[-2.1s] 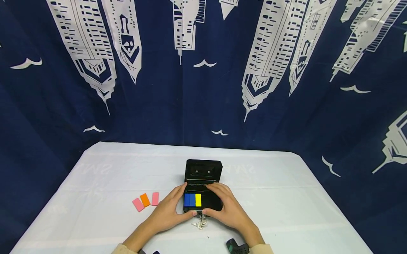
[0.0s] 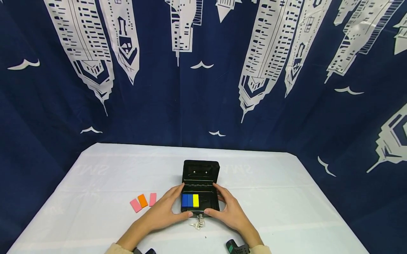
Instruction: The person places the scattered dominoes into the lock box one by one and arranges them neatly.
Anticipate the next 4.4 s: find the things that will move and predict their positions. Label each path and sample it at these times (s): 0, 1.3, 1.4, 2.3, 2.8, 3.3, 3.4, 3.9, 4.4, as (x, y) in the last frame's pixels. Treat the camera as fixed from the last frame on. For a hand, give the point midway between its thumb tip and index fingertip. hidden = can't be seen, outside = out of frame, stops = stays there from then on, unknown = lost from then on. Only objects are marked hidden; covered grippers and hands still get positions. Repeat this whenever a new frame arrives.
pink domino: (153, 199) (153, 199) (153, 199) (153, 196) (154, 194) (156, 193) (155, 192) (158, 192) (161, 191)
left hand: (192, 197) (156, 200) (157, 200) (159, 198) (160, 196) (161, 194) (161, 194) (163, 193) (166, 193)

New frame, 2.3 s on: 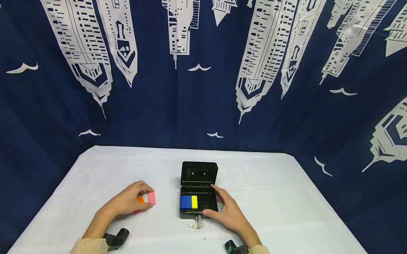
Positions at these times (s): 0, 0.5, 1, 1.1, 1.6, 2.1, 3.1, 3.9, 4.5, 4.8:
pink domino: (151, 198) (152, 195) (154, 194) (154, 194) (157, 193) (159, 193) (166, 193) (169, 192) (173, 192) (178, 194)
left hand: (158, 199) (158, 197) (160, 196) (160, 196) (162, 194) (164, 195) (172, 195) (175, 194) (178, 193) (183, 195)

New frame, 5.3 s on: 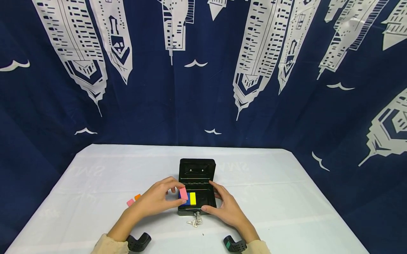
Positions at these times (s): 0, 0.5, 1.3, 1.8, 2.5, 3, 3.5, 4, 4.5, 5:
pink domino: (183, 194) (192, 198) (200, 197) (205, 196) (210, 197) stops
left hand: (190, 196) (197, 199) (206, 198) (209, 197) (215, 197) stops

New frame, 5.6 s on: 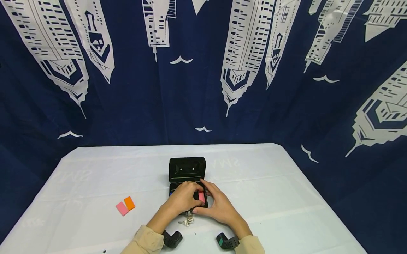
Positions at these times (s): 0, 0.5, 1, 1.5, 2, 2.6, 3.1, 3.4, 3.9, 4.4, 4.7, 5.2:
left hand: (208, 198) (208, 198) (205, 194) (204, 192) (199, 194) (185, 195) (176, 196) (172, 197) (160, 195) (144, 195) (139, 197) (132, 202)

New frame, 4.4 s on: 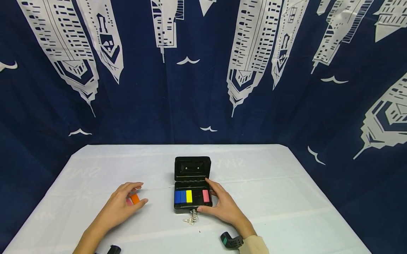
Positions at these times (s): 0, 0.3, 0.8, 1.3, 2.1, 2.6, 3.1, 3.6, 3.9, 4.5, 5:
pink domino: (129, 202) (129, 202) (128, 204) (126, 200) (127, 196) (130, 193) (133, 191) (136, 188) (142, 188) (152, 186) (158, 185)
left hand: (151, 192) (145, 194) (139, 199) (134, 200) (134, 195) (136, 193) (139, 191) (143, 188) (148, 187) (158, 186) (164, 185)

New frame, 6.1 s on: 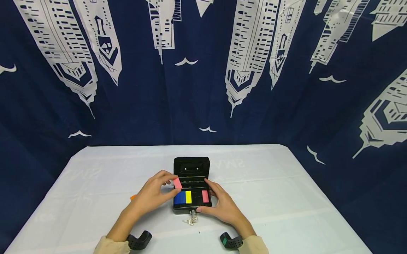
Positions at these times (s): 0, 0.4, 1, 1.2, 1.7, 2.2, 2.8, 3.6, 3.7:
pink domino: (177, 184) (184, 186) (192, 190) (194, 192) (198, 194) (199, 194) stops
left hand: (183, 184) (190, 185) (198, 190) (200, 191) (203, 193) (205, 194) stops

